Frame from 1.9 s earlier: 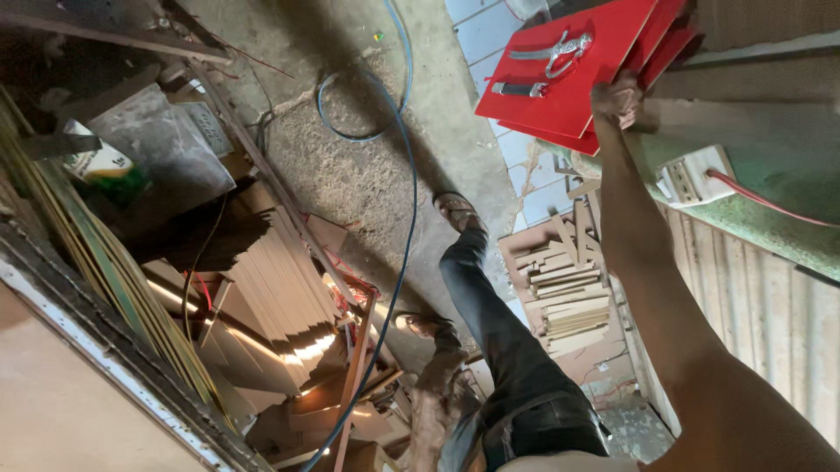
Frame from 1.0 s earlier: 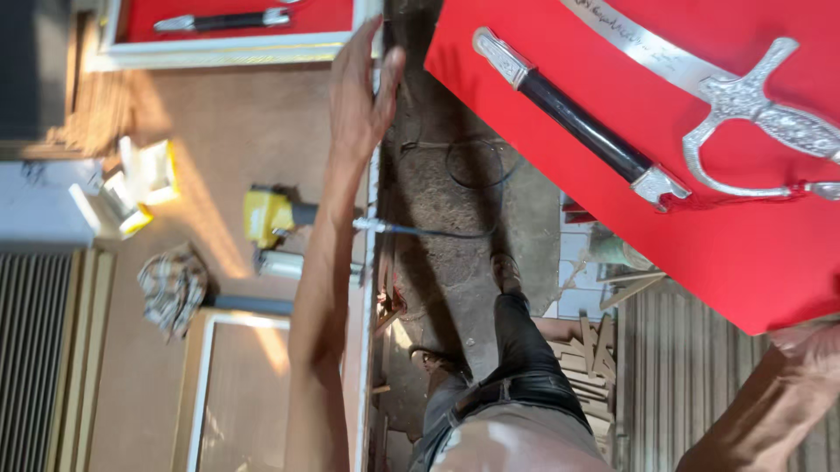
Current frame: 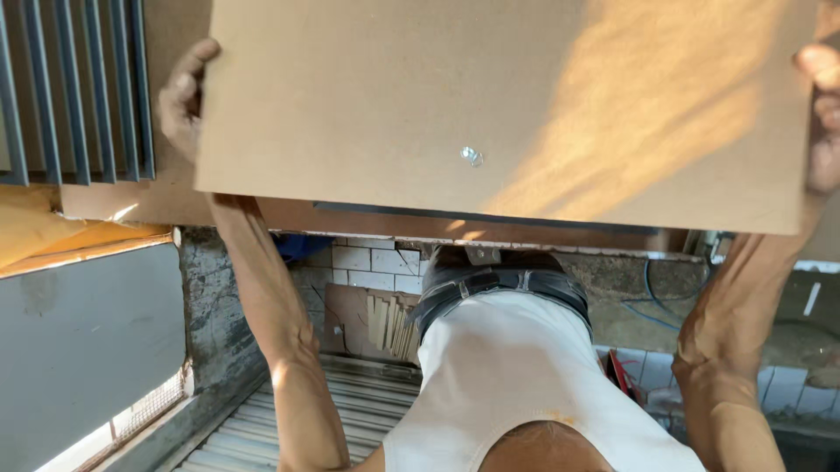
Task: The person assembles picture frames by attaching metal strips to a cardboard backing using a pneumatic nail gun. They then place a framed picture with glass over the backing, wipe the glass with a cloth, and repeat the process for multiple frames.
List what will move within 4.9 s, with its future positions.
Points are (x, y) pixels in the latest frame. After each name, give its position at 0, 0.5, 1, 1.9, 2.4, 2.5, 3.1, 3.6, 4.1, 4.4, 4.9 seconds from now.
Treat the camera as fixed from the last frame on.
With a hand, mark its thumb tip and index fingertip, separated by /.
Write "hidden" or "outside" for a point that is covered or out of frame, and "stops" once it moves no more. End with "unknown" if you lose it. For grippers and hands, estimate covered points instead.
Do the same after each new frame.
red backing board with mounted sword and sheath: (505, 92) (463, 105) (464, 125) (454, 134) (478, 143) (477, 141) (476, 135) (474, 125) (476, 131) (480, 121) (470, 127)
left hand: (204, 82)/(217, 57) (285, 124)/(275, 101) (299, 130)/(291, 111) (308, 100)/(291, 77) (331, 56)/(337, 55) (331, 58)/(337, 55) (338, 144)/(298, 102) (349, 216)/(306, 172) (351, 220)/(312, 178) (367, 211)/(312, 157) (648, 113)/(637, 40)
right hand: (799, 102)/(828, 71) (620, 137)/(628, 96) (625, 152)/(631, 117) (612, 202)/(635, 170) (619, 240)/(651, 208) (616, 243)/(648, 210) (646, 95)/(654, 63) (655, 85)/(659, 67) (647, 83)/(655, 76) (649, 80)/(659, 78) (738, 148)/(762, 136)

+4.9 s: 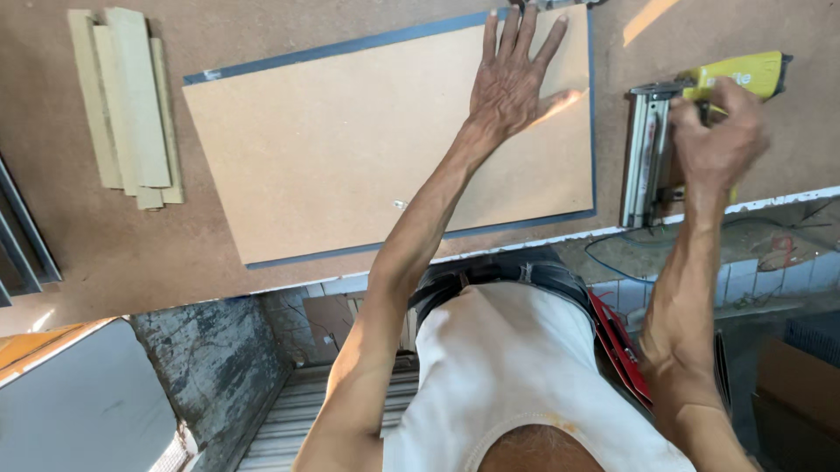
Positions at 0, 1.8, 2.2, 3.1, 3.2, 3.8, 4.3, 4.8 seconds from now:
red backing board with mounted sword and sheath: (400, 142) hidden hidden (374, 175) (375, 178) (409, 161) (402, 157) (413, 162)
yellow pneumatic nail gun: (702, 111) (629, 207) (644, 173) (630, 137) (642, 123) (625, 55) (615, 50) (495, 58)
right hand: (673, 111)/(695, 97) (651, 250)/(650, 212) (675, 222)/(673, 177) (669, 179)/(662, 143) (663, 177)/(662, 145) (638, 110)/(629, 87) (628, 110)/(622, 88) (527, 126)/(516, 96)

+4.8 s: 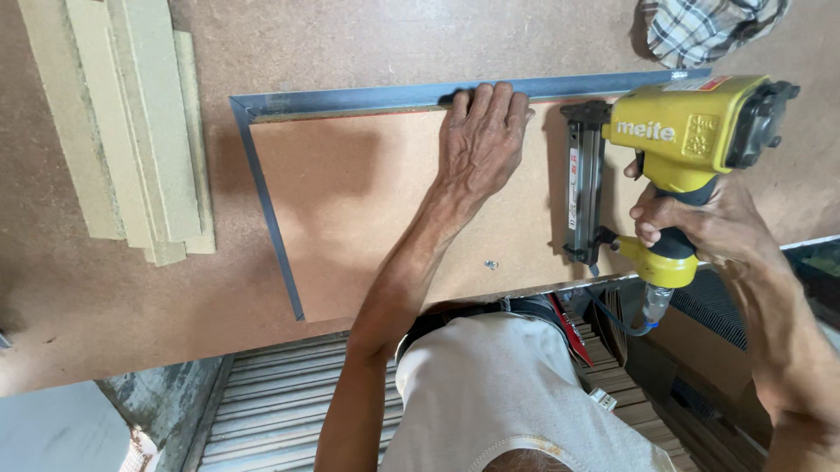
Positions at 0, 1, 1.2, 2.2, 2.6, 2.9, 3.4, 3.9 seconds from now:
red backing board with mounted sword and sheath: (479, 203) (478, 190) (466, 195) (458, 187) (439, 204) (428, 229) (440, 225) (403, 246)
yellow pneumatic nail gun: (676, 157) (602, 140) (526, 132) (467, 119) (441, 148) (398, 176) (387, 182) (398, 278)
left hand: (525, 113)/(516, 101) (401, 110)/(382, 90) (365, 122)/(342, 104) (366, 107)/(370, 93) (357, 162)/(309, 128) (338, 204)/(329, 181) (350, 197)/(336, 182) (348, 294)/(330, 278)
right hand: (650, 215)/(640, 172) (580, 208)/(569, 172) (520, 198)/(511, 173) (471, 192)/(456, 148) (451, 223)/(437, 187) (420, 246)/(396, 201) (417, 247)/(396, 213) (423, 329)/(397, 288)

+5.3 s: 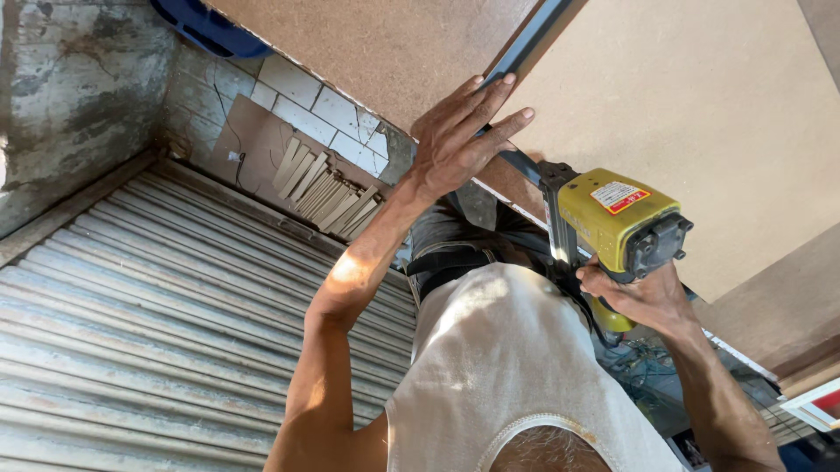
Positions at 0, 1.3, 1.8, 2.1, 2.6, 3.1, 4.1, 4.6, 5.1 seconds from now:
red backing board with mounted sword and sheath: (669, 125) (678, 115) (676, 112) (675, 113) (662, 122) (636, 98) (653, 79) (730, 85) outside
white and gold glazed frame with dark back: (663, 125) (663, 125) (663, 125) (663, 125) (663, 125) (663, 125) (663, 125) (759, 100) outside
yellow pneumatic nail gun: (610, 229) (655, 271) (658, 271) (660, 271) (699, 335) (697, 333) (767, 282) (832, 309) (832, 309)
left hand: (513, 145)/(532, 114) (587, 184)/(624, 171) (585, 175)/(620, 170) (587, 177)/(621, 169) (615, 220)/(642, 193) (643, 236)/(676, 235) (649, 156)/(661, 130) outside (833, 154)/(772, 128)
right hand: (585, 276)/(593, 263) (627, 312)/(633, 280) (628, 308)/(634, 289) (634, 312)/(638, 282) (663, 356)/(677, 330) (665, 359)/(680, 329) (759, 299)/(766, 292) (799, 243)/(788, 232) (784, 441)/(782, 427)

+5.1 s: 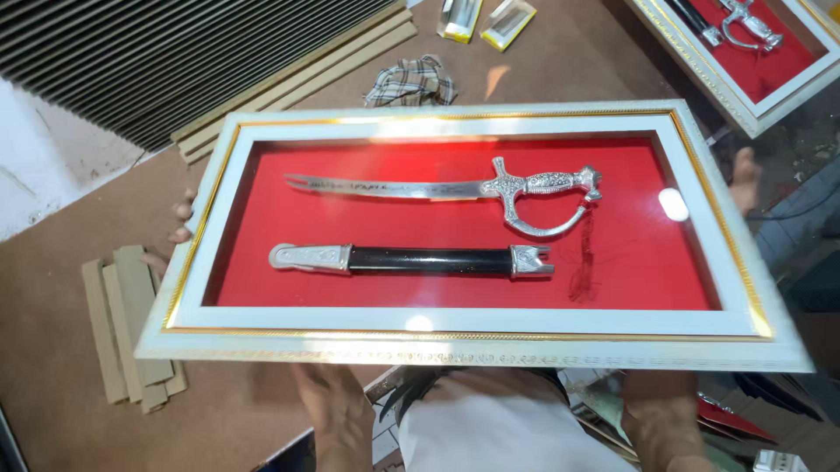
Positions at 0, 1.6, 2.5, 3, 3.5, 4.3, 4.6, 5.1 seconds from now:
red backing board with mounted sword and sheath: (453, 226) outside hidden hidden hidden hidden hidden hidden
white and gold glazed frame with dark back: (459, 233) outside hidden hidden hidden hidden hidden hidden
glazed frame with white border and dark back: hidden hidden outside outside (313, 304) (391, 258) (383, 251) (395, 247)
plaid cloth: (411, 84) (411, 84) (411, 84) (411, 84) (411, 84) (453, 104) (465, 110) (408, 234)
left hand: (287, 343)/(306, 323) (323, 168)/(319, 161) outside outside (217, 463)/(204, 438) (266, 386)/(260, 365) (262, 379)/(255, 364) (261, 334)/(254, 320)
right hand: (714, 188)/(701, 183) outside outside outside (418, 306)/(401, 280) unknown

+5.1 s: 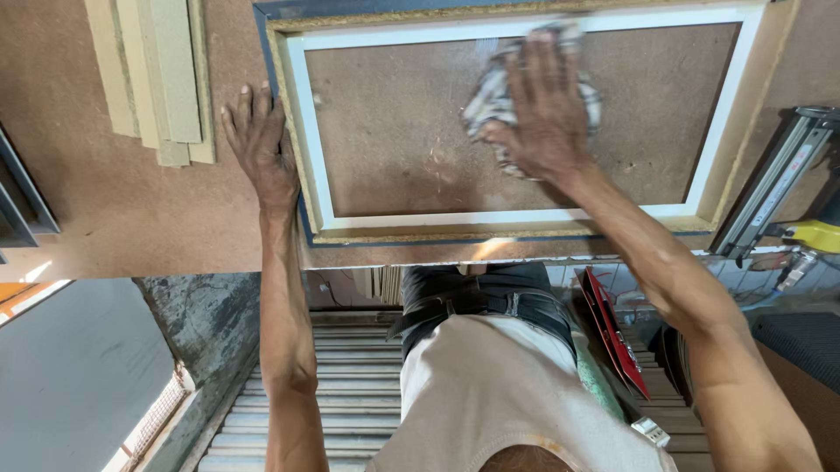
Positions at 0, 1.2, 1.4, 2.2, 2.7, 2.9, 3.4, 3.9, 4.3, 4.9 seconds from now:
glazed frame with white border and dark back: (514, 121) (517, 99) (515, 111) (472, 107) (476, 106) (488, 96) (504, 106) (513, 77) (518, 89) (515, 85)
plaid cloth: (528, 98) (652, 122) (650, 83) (418, 116) (370, 94) (359, 130) (582, 98) (391, 93) (619, 124) (644, 94)
left hand: (291, 117)/(289, 92) (307, 100)/(303, 76) (303, 109)/(300, 89) (283, 103)/(271, 74) (287, 101)/(277, 73) (286, 99)/(274, 71) (285, 99)/(281, 75) (286, 86)/(280, 60) (300, 86)/(295, 61) (295, 91)/(293, 67)
right hand: (484, 129)/(518, 54) (633, 116)/(709, 66) (615, 94)/(681, 22) (384, 165)/(359, 93) (333, 151)/(321, 70) (326, 175)/(315, 108) (534, 136)/(573, 55) (377, 141)/(365, 62) (579, 108)/(657, 100) (603, 94)/(681, 48)

